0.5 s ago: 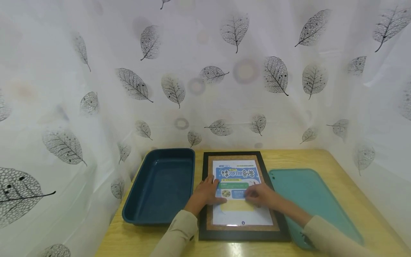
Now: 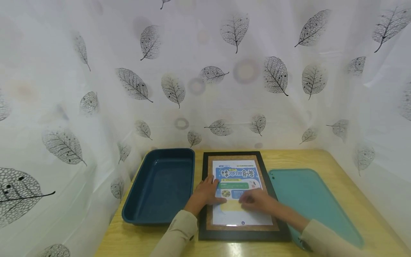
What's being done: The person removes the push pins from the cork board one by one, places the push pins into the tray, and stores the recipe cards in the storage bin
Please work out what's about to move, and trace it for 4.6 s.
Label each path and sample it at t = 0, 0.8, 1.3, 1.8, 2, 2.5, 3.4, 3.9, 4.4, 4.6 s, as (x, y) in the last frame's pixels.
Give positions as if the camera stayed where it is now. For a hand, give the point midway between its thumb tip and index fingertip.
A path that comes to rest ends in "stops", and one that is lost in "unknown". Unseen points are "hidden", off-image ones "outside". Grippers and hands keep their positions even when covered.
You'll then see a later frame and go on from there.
right hand: (240, 204) (241, 215) (242, 221) (243, 225) (242, 225) (243, 225) (246, 226) (245, 226) (246, 220) (247, 216)

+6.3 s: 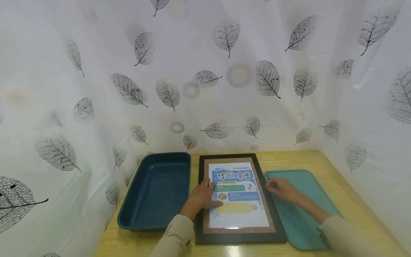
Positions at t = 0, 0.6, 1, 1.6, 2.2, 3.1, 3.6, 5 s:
laminated colorful recipe card: (236, 194) (236, 194) (236, 194) (236, 194) (236, 194) (236, 194) (237, 194) (215, 179)
right hand: (267, 189) (271, 187) (271, 187) (268, 185) (252, 197) stops

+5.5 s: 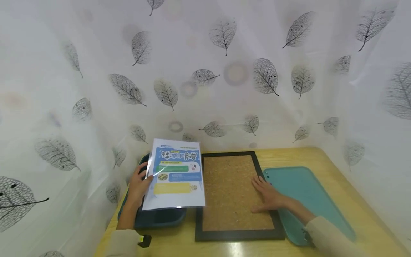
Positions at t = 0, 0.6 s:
laminated colorful recipe card: (175, 173) (158, 183)
left hand: (149, 170) (134, 178)

